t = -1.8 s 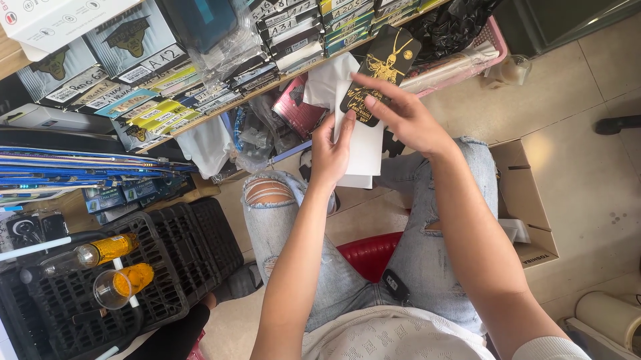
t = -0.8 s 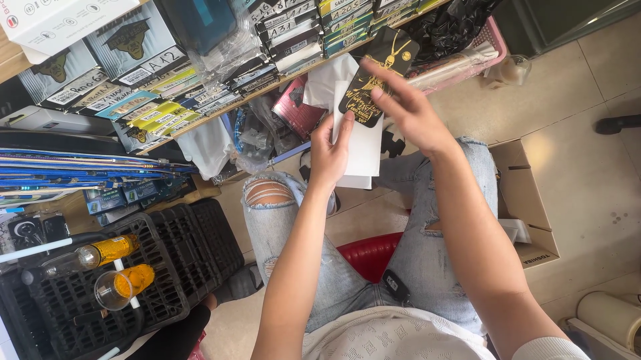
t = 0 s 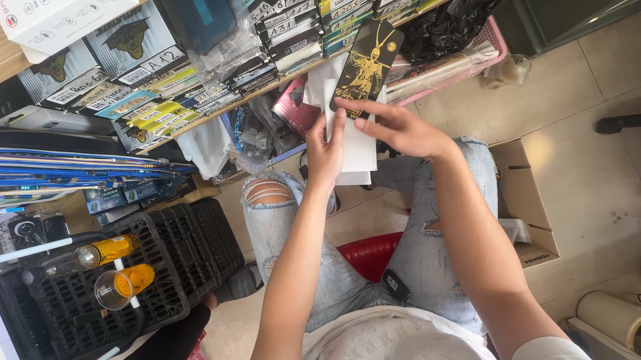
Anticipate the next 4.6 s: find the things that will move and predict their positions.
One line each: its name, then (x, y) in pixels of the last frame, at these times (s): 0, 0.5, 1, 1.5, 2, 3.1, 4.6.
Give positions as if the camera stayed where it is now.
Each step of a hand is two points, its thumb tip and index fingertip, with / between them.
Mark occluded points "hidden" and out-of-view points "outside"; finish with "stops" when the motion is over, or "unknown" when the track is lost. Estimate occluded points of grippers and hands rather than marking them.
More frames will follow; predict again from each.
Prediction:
black screen protector with gold warrior print: (367, 69) (370, 78) (347, 65) (363, 70) (373, 74) (381, 73) (382, 85)
left hand: (342, 112)/(349, 111) (349, 107)/(358, 111) (332, 107)/(340, 105) (339, 112)/(349, 108) (344, 113)/(351, 109) (350, 110)/(358, 110) (354, 117)/(363, 120)
right hand: (353, 121)/(336, 103) (382, 79)/(389, 39) (351, 129)/(336, 116) (385, 80)/(379, 53) (361, 117)/(349, 81) (355, 123)/(338, 108) (393, 75)/(392, 41)

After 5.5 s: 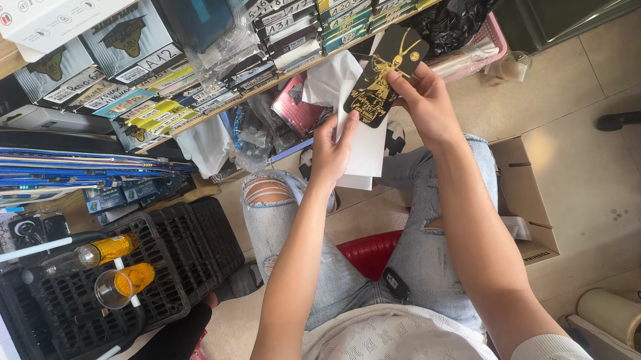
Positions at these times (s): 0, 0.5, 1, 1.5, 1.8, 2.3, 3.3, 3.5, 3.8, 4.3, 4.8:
black screen protector with gold warrior print: (386, 76) (390, 80) (424, 48) (395, 66) (391, 73) (370, 88) hidden hidden hidden hidden hidden
white paper sleeve: (364, 139) (367, 140) (373, 138) (372, 137) (371, 137) (365, 135) (531, 171) (505, 214) (502, 228) hidden hidden
white paper sleeve: (355, 182) (354, 184) (352, 185) (352, 184) (352, 185) (351, 184) (366, 142) (370, 143) (371, 143) (366, 145) (355, 142)
left hand: (355, 114)/(361, 125) (346, 111)/(357, 106) (361, 119)/(367, 125) (355, 115)/(364, 120) (356, 115)/(364, 123) (349, 112)/(358, 122) (354, 112)/(370, 111) (360, 115)/(375, 114) (364, 113)/(377, 112) (361, 118)/(371, 109) (353, 117)/(350, 95)
right hand: (389, 74)/(385, 65) (392, 75)/(389, 68) (433, 50)/(434, 43) (396, 70)/(397, 52) (389, 77)/(413, 33) (375, 90)/(371, 89) (565, 159)/(571, 152) (525, 214)/(533, 201) (511, 241)/(507, 234) (515, 205)/(517, 199) (381, 73)/(373, 71)

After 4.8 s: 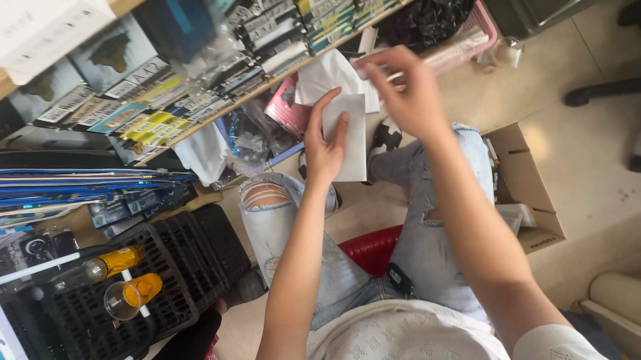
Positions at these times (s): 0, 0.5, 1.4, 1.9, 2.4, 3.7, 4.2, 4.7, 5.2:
black Super X Glass screen protector: hidden hidden (392, 58) (371, 81) (350, 72) (355, 76) (335, 67) (346, 73) (331, 67)
white paper sleeve: (347, 138) (344, 136) (350, 138) (349, 137) (341, 133) (342, 134) (334, 130) (338, 132) (331, 129)
left hand: (343, 113)/(338, 91) (345, 116)/(325, 87) (347, 119)/(343, 139) (342, 118)/(349, 126) (327, 113)/(339, 112) (332, 113)/(340, 124) (318, 111)/(323, 100) (326, 111)/(332, 107) (314, 110)/(322, 107)
right hand: (366, 68)/(358, 66) (348, 96)/(348, 104) (421, 36)/(420, 54) (386, 57)/(394, 44) (336, 115)/(316, 103) (365, 73)/(369, 26) (341, 117)/(325, 106) (355, 85)/(349, 44) (341, 123)/(327, 116)

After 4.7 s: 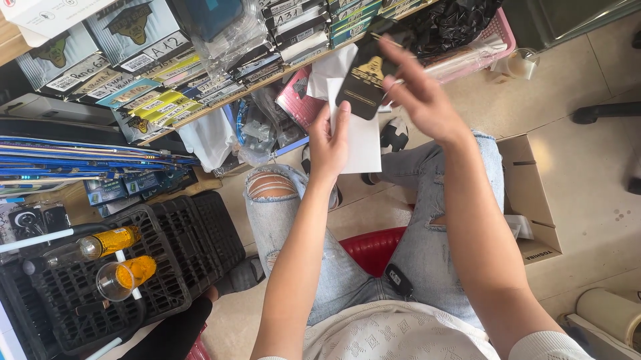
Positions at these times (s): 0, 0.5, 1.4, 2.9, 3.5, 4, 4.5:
black Super X Glass screen protector: (373, 69) (357, 61) (381, 71) (374, 67) (381, 73) (361, 61) (372, 69)
left hand: (347, 106)/(352, 103) (335, 104)/(343, 102) (351, 108)/(358, 106) (346, 108)/(352, 103) (352, 108)/(361, 104) (337, 104)/(342, 95) (348, 104)/(354, 101)
right hand: (382, 82)/(380, 39) (364, 120)/(349, 112) (372, 111)/(348, 94) (366, 126)/(341, 99) (389, 77)/(388, 37) (363, 124)/(347, 113) (395, 70)/(395, 34)

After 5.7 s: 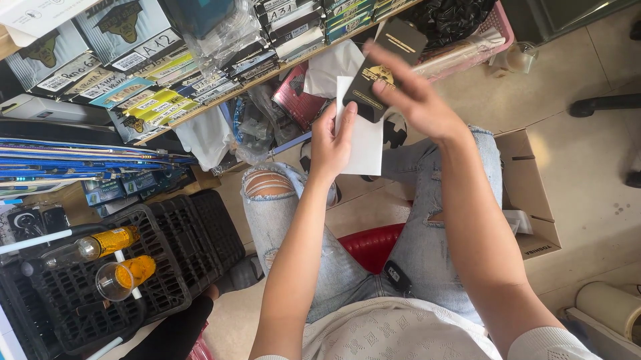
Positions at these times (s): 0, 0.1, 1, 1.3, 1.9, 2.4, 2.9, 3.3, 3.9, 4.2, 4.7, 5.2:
black Super X Glass screen protector: (384, 70) (380, 67) (380, 65) (381, 68) (371, 64) (358, 60) (361, 60) (378, 69) (386, 74) (383, 68) (387, 73) (403, 66)
white paper sleeve: (361, 129) (358, 128) (358, 128) (359, 129) (354, 125) (348, 123) (349, 123) (358, 128) (362, 129) (359, 129) (362, 130) (362, 134)
left hand: (353, 106)/(361, 108) (348, 107)/(355, 102) (348, 106)/(356, 102) (350, 105)/(355, 114) (344, 102)/(351, 100) (333, 101)/(340, 92) (335, 101)/(343, 99) (348, 105)/(356, 107) (355, 107)/(363, 108) (348, 106)/(356, 103) (355, 107)/(363, 109) (355, 106)/(364, 115)
right hand: (375, 87)/(366, 49) (365, 108)/(346, 83) (365, 114)/(340, 96) (394, 62)/(399, 19) (387, 66)/(378, 33) (361, 105)/(343, 87) (378, 83)/(363, 74) (375, 90)/(366, 50) (392, 65)/(398, 20) (366, 118)/(344, 98) (403, 58)/(429, 4) (405, 59)/(407, 56)

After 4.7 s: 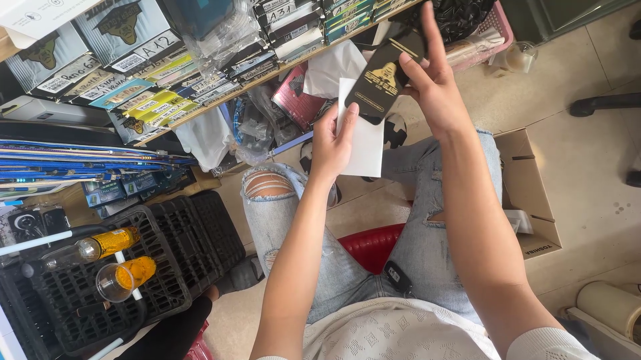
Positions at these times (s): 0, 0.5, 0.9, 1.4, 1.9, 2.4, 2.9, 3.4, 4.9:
black Super X Glass screen protector: (387, 73) (402, 66) (417, 42) (397, 63) (387, 69) (368, 81) hidden hidden hidden
white paper sleeve: (362, 130) (362, 134) (369, 131) (368, 133) (366, 134) (359, 133) (356, 128) (366, 127) (404, 126)
stack of white sleeved screen protectors: (517, 221) (517, 221) (517, 221) (517, 221) (517, 221) (517, 221) (517, 221) (517, 221) (499, 221)
left hand: (355, 107)/(363, 109) (355, 106)/(364, 115) (366, 113)/(372, 115) (364, 112)/(364, 130) (363, 111)/(370, 111) (356, 107)/(364, 107) (350, 103)/(358, 111) (361, 104)/(365, 112) (409, 102)/(409, 95)
right hand: (403, 58)/(428, 4) (404, 58)/(406, 56) (431, 40)/(436, 56) (401, 58)/(395, 50) (396, 62)/(405, 27) (377, 84)/(372, 72) (380, 84)/(369, 69) (526, 143)/(527, 154) (503, 233)/(535, 224)

